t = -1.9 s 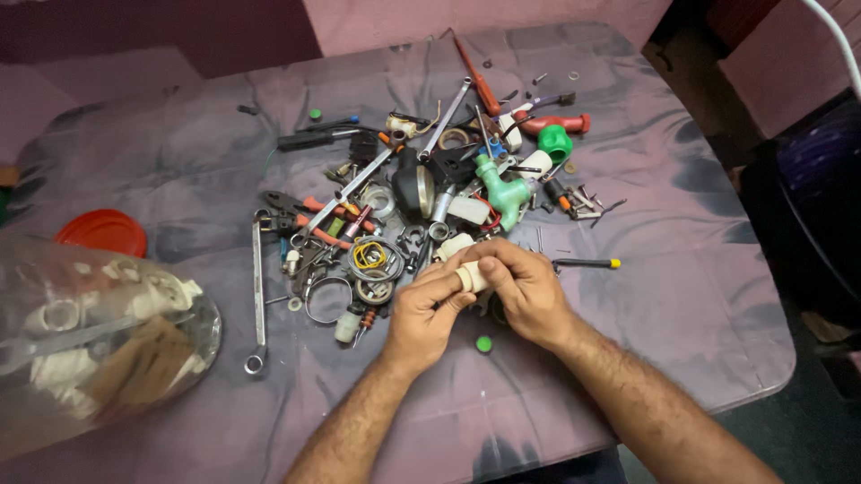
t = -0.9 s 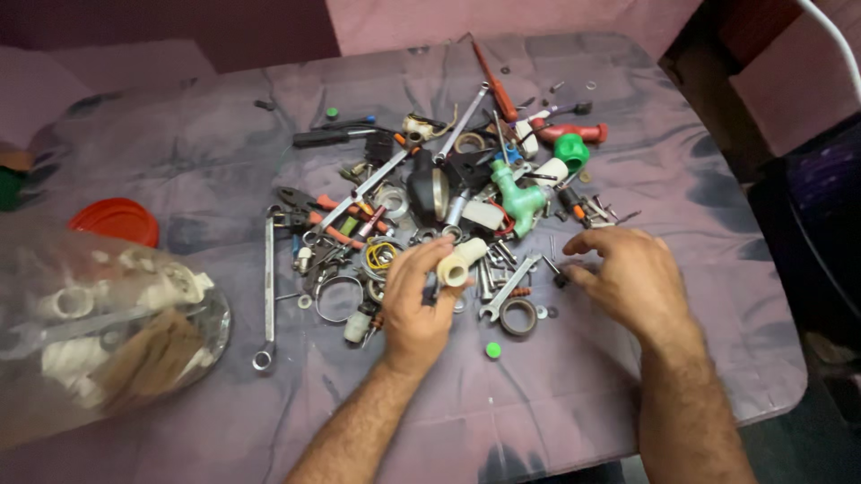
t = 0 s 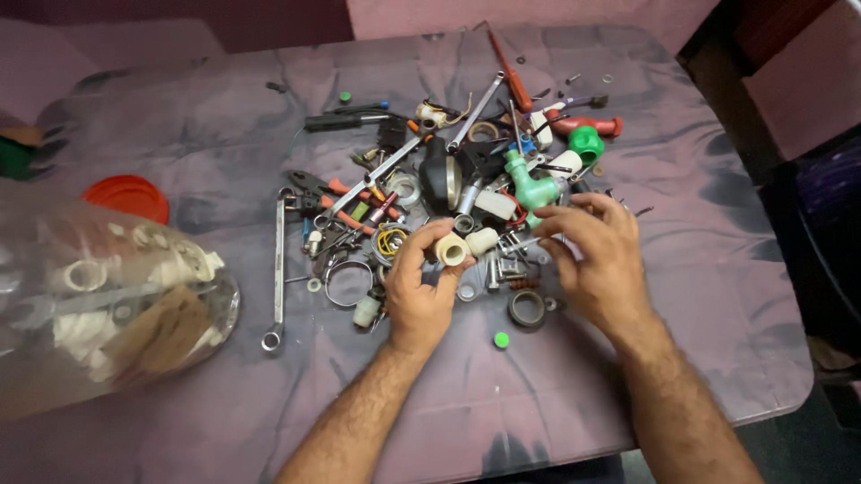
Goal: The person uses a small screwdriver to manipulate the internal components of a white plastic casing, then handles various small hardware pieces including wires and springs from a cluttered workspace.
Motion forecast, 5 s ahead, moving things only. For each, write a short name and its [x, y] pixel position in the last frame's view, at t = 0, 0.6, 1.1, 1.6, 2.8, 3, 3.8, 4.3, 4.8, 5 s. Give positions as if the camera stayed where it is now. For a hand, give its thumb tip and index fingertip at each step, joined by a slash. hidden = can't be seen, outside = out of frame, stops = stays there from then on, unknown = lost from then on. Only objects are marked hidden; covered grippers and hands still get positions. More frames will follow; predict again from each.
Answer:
cream plastic pipe fitting: [452, 250] [447, 250] [451, 248] [476, 265] [479, 266] [457, 253] [461, 254] [463, 253] [464, 261] [468, 266]
small black screwdriver with yellow cap: [648, 270] [648, 270] [648, 270] [648, 270] [648, 270] [648, 270] [648, 270] [612, 262] [525, 296] [516, 293]
short silver open-end wrench: [527, 242] [493, 264] [548, 226] [557, 229] [555, 266] [580, 232] [551, 241] stops
left hand: [470, 257]/[445, 229] [443, 261]/[439, 230] [469, 258]/[443, 230] [492, 279]/[471, 243] [481, 279]/[475, 243] [473, 261]/[454, 231] [481, 268]/[461, 239] [482, 267]/[462, 238] [472, 269]/[459, 239] [464, 275]/[461, 244]
right hand: [546, 246]/[541, 235] [516, 283]/[515, 269] [551, 243]/[537, 236] [525, 264]/[511, 252] [519, 266]/[521, 258] [551, 239]/[552, 234] [572, 236]/[582, 224] [605, 265]/[610, 254] [513, 283]/[515, 267] [499, 292]/[498, 274]

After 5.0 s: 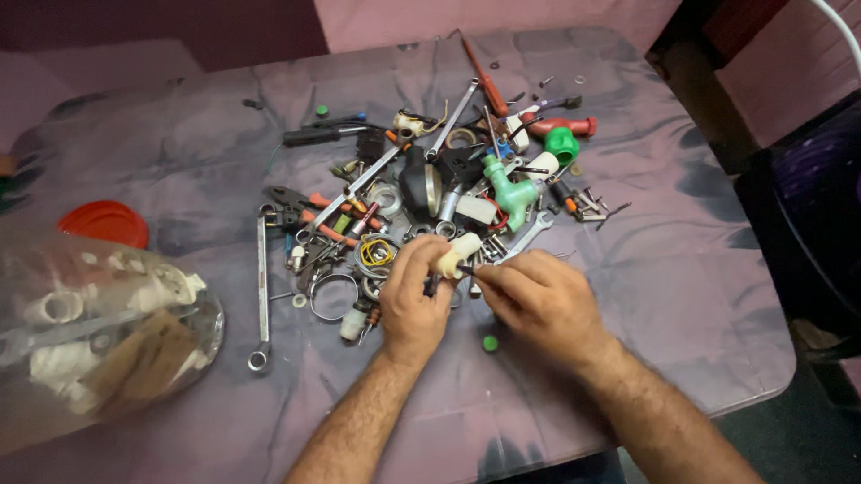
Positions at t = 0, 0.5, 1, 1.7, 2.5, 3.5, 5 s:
small black screwdriver with yellow cap: [468, 270] [475, 268] [489, 257] [483, 265] [495, 254] [483, 255] [493, 263]
left hand: [448, 274]/[443, 243] [472, 279]/[457, 251] [461, 270]/[441, 247] [462, 272]/[446, 245] [458, 266]/[446, 242] stops

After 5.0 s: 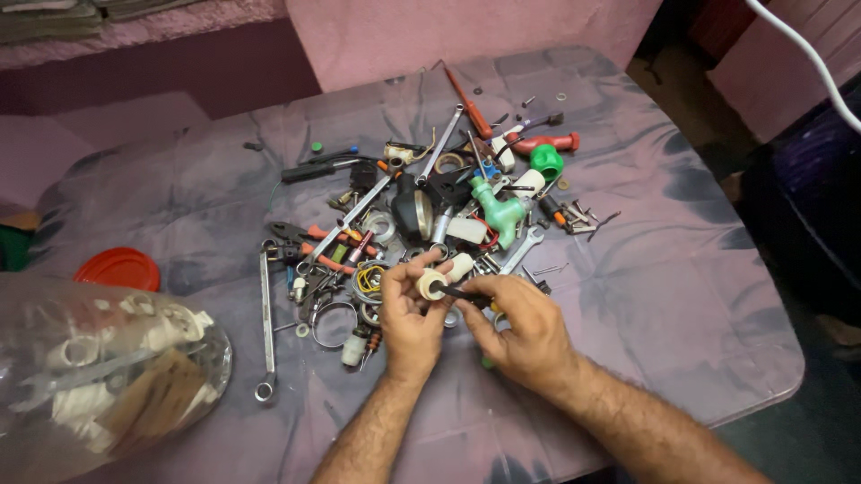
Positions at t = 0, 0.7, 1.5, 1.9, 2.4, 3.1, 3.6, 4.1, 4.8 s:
cream plastic pipe fitting: [432, 285] [441, 282] [435, 278] [442, 277] [454, 286] [444, 286] [446, 290] [447, 292] [442, 283]
small black screwdriver with yellow cap: [465, 294] [472, 304] [541, 241] [481, 262] [492, 268] stops
left hand: [453, 289]/[423, 269] [453, 287]/[435, 266] [452, 287]/[431, 261] [455, 287]/[437, 257] [462, 297]/[441, 277] [459, 298]/[424, 276] [460, 299]/[429, 282] [465, 303]/[428, 283] [456, 295]/[421, 273]
right hand: [462, 309]/[469, 291] [460, 309]/[465, 289] [521, 248]/[543, 225] [490, 270]/[492, 237] [482, 277]/[453, 283] [480, 286]/[445, 292] [477, 283]/[443, 289] [481, 284]/[446, 293] [490, 279]/[443, 287]

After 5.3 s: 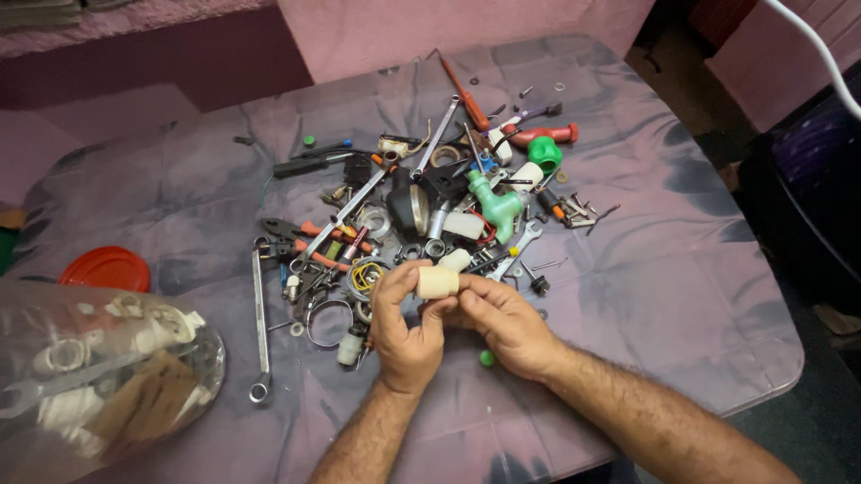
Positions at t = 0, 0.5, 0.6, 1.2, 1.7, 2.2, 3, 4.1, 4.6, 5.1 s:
cream plastic pipe fitting: [437, 282] [432, 277] [431, 277] [429, 272] [401, 270] [425, 281] [565, 222] hidden [590, 252] [590, 252]
left hand: [453, 293]/[415, 273] [446, 292]/[414, 263] [444, 290]/[412, 263] [441, 285]/[410, 257] [401, 280]/[388, 259] [406, 285]/[419, 256] [452, 297]/[439, 263] [465, 302]/[461, 281] stops
right hand: [467, 296]/[434, 287] [442, 327]/[435, 279] [441, 330]/[436, 278] [441, 349]/[438, 279] [446, 326]/[438, 280] [578, 213]/[577, 206] [564, 233]/[578, 204] [562, 273]/[569, 262] [623, 229]/[629, 227] [609, 240]/[610, 233]

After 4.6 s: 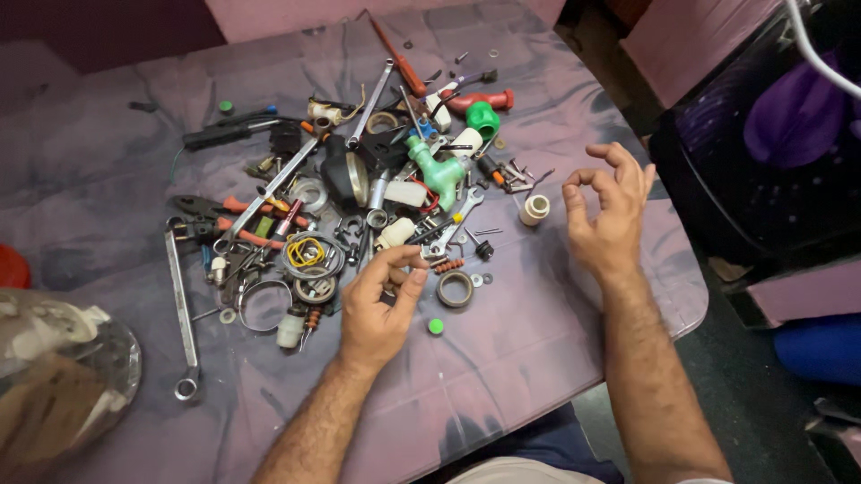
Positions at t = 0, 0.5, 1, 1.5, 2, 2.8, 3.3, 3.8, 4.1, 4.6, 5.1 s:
black tape roll: [453, 289] [453, 289] [453, 289] [453, 289] [453, 289] [453, 289] [453, 289] [446, 297] [427, 249] [421, 255] [397, 263]
left hand: [421, 273]/[413, 250] [420, 272]/[415, 250] [424, 277]/[417, 259] [426, 280]/[420, 268] [421, 280]/[415, 266] [403, 272]/[397, 256] [403, 273]/[393, 251] [375, 259]/[367, 255] [362, 249]/[355, 242] [409, 326]/[421, 269] [377, 338]/[382, 251]
right hand: [564, 190]/[569, 187] [551, 201]/[551, 194] [497, 267]/[495, 257] [489, 283]/[486, 274] [492, 249]/[487, 237] [478, 310]/[478, 294] [449, 256]/[445, 254] [460, 328]/[447, 299] [444, 277]/[439, 263] [478, 263]/[424, 248] [468, 318]/[399, 269]

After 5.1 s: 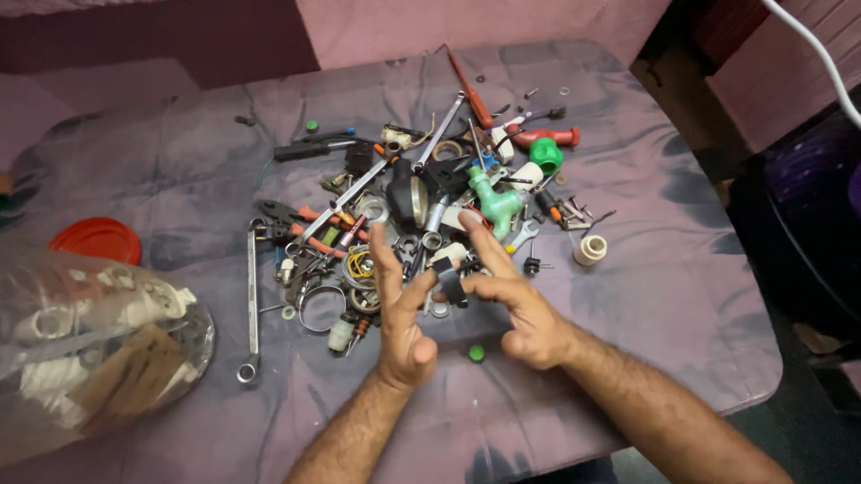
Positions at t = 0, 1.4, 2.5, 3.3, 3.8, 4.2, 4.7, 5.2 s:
black tape roll: [449, 281] [445, 270] [467, 291] [465, 284] [371, 282] [191, 217] hidden hidden
left hand: [425, 346]/[438, 269] [458, 295]/[432, 247] [473, 316]/[456, 264] [461, 309]/[455, 256] [383, 324]/[333, 258] [219, 243]/[123, 186] [276, 379]/[219, 342] [308, 371]/[282, 338]
right hand: [512, 340]/[451, 286] [475, 303]/[477, 254] [474, 314]/[472, 259] [473, 311]/[474, 258] [392, 306]/[372, 241] [230, 253]/[172, 182] [309, 342]/[259, 275] [410, 377]/[388, 328]

